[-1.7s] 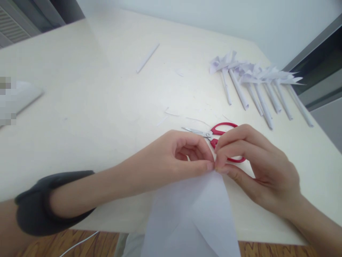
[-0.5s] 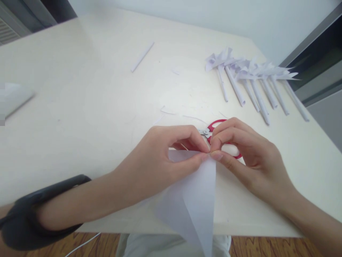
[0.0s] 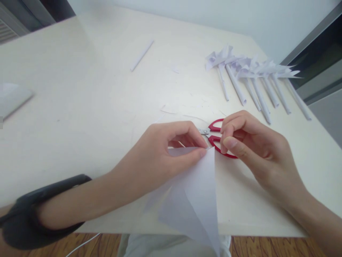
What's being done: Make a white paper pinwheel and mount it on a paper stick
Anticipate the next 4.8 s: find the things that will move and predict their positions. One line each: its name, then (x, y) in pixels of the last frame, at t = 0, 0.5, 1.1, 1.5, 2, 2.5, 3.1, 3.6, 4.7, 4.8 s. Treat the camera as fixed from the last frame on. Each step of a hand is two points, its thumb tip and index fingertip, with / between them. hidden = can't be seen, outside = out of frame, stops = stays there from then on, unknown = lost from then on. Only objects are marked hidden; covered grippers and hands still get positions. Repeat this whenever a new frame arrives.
white paper square with diagonal slits: (184, 189) (186, 165) (208, 179) (210, 183) (211, 185) (212, 194) (205, 182) (202, 181) (209, 185) (209, 189)
left hand: (202, 150)/(208, 154) (190, 128)/(193, 119) (207, 159)/(206, 162) (206, 155)/(207, 159) (210, 155)/(207, 162) (210, 157)/(208, 165) (205, 154)/(204, 159) (206, 156)/(202, 162) (206, 158)/(202, 166) (206, 159)/(201, 168)
right hand: (221, 141)/(223, 147) (211, 152)/(215, 155) (210, 153)/(210, 152) (212, 153)/(214, 154) (212, 155)/(213, 156) (219, 154)/(209, 157) (212, 153)/(209, 152) (210, 152)/(212, 155) (206, 152)/(211, 156) (205, 150)/(209, 156)

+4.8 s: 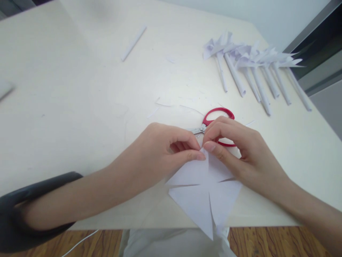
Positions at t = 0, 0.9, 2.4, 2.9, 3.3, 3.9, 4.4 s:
white paper square with diagonal slits: (207, 184) (205, 186) (207, 188) (206, 184) (209, 193) (207, 239) (203, 236)
left hand: (205, 154)/(199, 164) (200, 154)/(197, 164) (205, 158)/(200, 167) (202, 152)/(199, 161) (204, 159)/(203, 165) (207, 186)/(215, 193) (207, 179)/(215, 186)
right hand: (203, 145)/(207, 151) (205, 152)/(210, 160) (206, 150)/(211, 162) (207, 150)/(211, 156) (209, 157)/(211, 162) (216, 180)/(217, 193) (215, 177)/(214, 193)

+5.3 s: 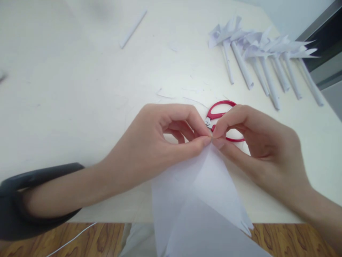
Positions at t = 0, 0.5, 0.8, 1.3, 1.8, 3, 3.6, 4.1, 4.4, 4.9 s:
white paper square with diagonal slits: (195, 200) (199, 181) (199, 191) (199, 186) (183, 181) (155, 160) (168, 170) (163, 169) (162, 170) (177, 158)
red-handled scissors: (213, 123) (213, 123) (213, 123) (213, 123) hidden (228, 111) (226, 138) (220, 137) (225, 140) (244, 119)
left hand: (207, 137)/(211, 144) (214, 138)/(218, 146) (217, 143)/(216, 151) (214, 138)/(219, 145) (209, 137)/(212, 145) (205, 113)/(203, 120) (212, 125)/(213, 119) (206, 129)/(203, 125) (214, 124)/(204, 128) (206, 118)/(199, 121)
right hand: (216, 141)/(217, 140) (218, 140)/(221, 137) (218, 143)/(222, 143) (215, 139)/(219, 140) (212, 139)/(214, 141) (227, 127)/(225, 116) (209, 151)/(227, 141) (209, 145)/(224, 141) (214, 143)/(229, 148) (219, 132)/(228, 143)

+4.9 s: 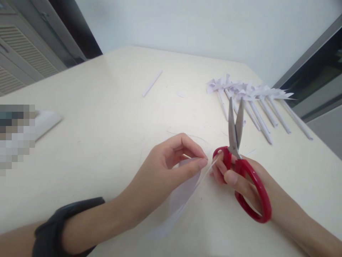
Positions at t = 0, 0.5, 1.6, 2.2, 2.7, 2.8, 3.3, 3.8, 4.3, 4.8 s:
white paper square with diagonal slits: (183, 194) (195, 175) (211, 189) (212, 198) (193, 188) (182, 187) (184, 179) (187, 181) (188, 182) (190, 182)
red-handled scissors: (237, 159) (244, 145) (243, 145) (241, 146) (270, 132) (273, 130) (222, 164) (225, 163) stops
left hand: (206, 159)/(201, 162) (190, 140)/(184, 139) (225, 218)/(239, 236) (229, 218)/(244, 238) (212, 168)/(213, 173) (207, 161)/(210, 165) (201, 153)/(203, 155) (199, 152)/(203, 152) (197, 152)/(201, 152) (200, 153)/(201, 152)
right hand: (217, 170)/(227, 179) (216, 177)/(232, 167) (218, 174)/(230, 166) (213, 175)/(227, 169) (288, 145)/(242, 150) (291, 146)/(243, 148) (224, 175)/(224, 168) (231, 174)/(235, 173) (228, 173)/(236, 174) (224, 169)/(240, 176)

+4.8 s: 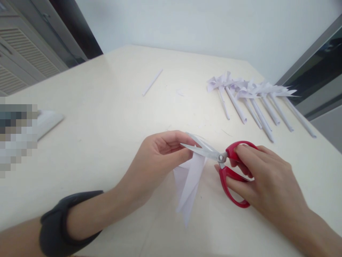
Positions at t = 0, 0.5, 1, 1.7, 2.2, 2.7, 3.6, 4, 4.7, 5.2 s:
white paper square with diagonal slits: (189, 180) (189, 180) (188, 186) (186, 179) (185, 177) (186, 178) (198, 188) (201, 178) (200, 170) (203, 175)
red-handled scissors: (226, 161) (238, 157) (224, 162) (223, 164) (223, 164) (239, 155) (232, 155) (232, 154) (236, 148) (235, 148)
left hand: (199, 150)/(200, 149) (202, 148)/(203, 152) (199, 150)/(201, 151) (195, 152)/(188, 143) (192, 154)/(179, 146) (201, 149)/(206, 151) (209, 168)/(210, 163) (199, 155)/(202, 146) (193, 145)/(196, 142) (207, 176)/(223, 164)
right hand: (224, 167)/(240, 174) (224, 166)/(253, 176) (214, 174)/(233, 173) (219, 174)/(236, 179) (218, 173)/(237, 179) (221, 161)/(238, 176) (209, 193)/(226, 176) (208, 191)/(229, 174) (216, 178)/(229, 171) (218, 175)/(231, 173)

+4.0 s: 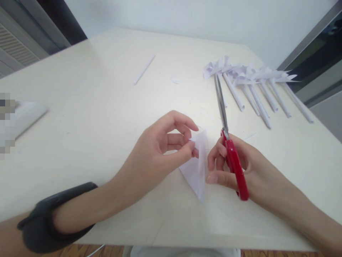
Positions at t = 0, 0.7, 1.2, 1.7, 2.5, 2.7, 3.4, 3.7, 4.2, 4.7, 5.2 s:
white paper square with diagonal slits: (195, 166) (195, 158) (198, 162) (198, 173) (169, 190) (171, 190) (178, 171) (180, 169) (183, 168) (186, 167) (180, 169)
red-handled scissors: (228, 141) (232, 135) (231, 133) (229, 135) (241, 138) (227, 145) (217, 156) (217, 156) (221, 155) (223, 157) (223, 134)
left hand: (193, 142)/(196, 133) (187, 133)/(190, 128) (202, 163)/(218, 150) (210, 173)/(221, 168) (203, 151)/(206, 154) (204, 150)/(204, 153) (196, 149)/(203, 143) (194, 149)/(201, 145) (194, 147)/(199, 145) (201, 143)/(202, 146) (201, 154)/(205, 158)
right hand: (203, 178)/(225, 161) (212, 165)/(225, 158) (213, 162)/(226, 160) (208, 168)/(223, 164) (220, 157)/(231, 163) (212, 160)/(223, 160) (207, 170)/(221, 163) (216, 165)/(222, 162) (220, 163)/(227, 161) (209, 162)/(227, 171) (224, 143)/(224, 133)

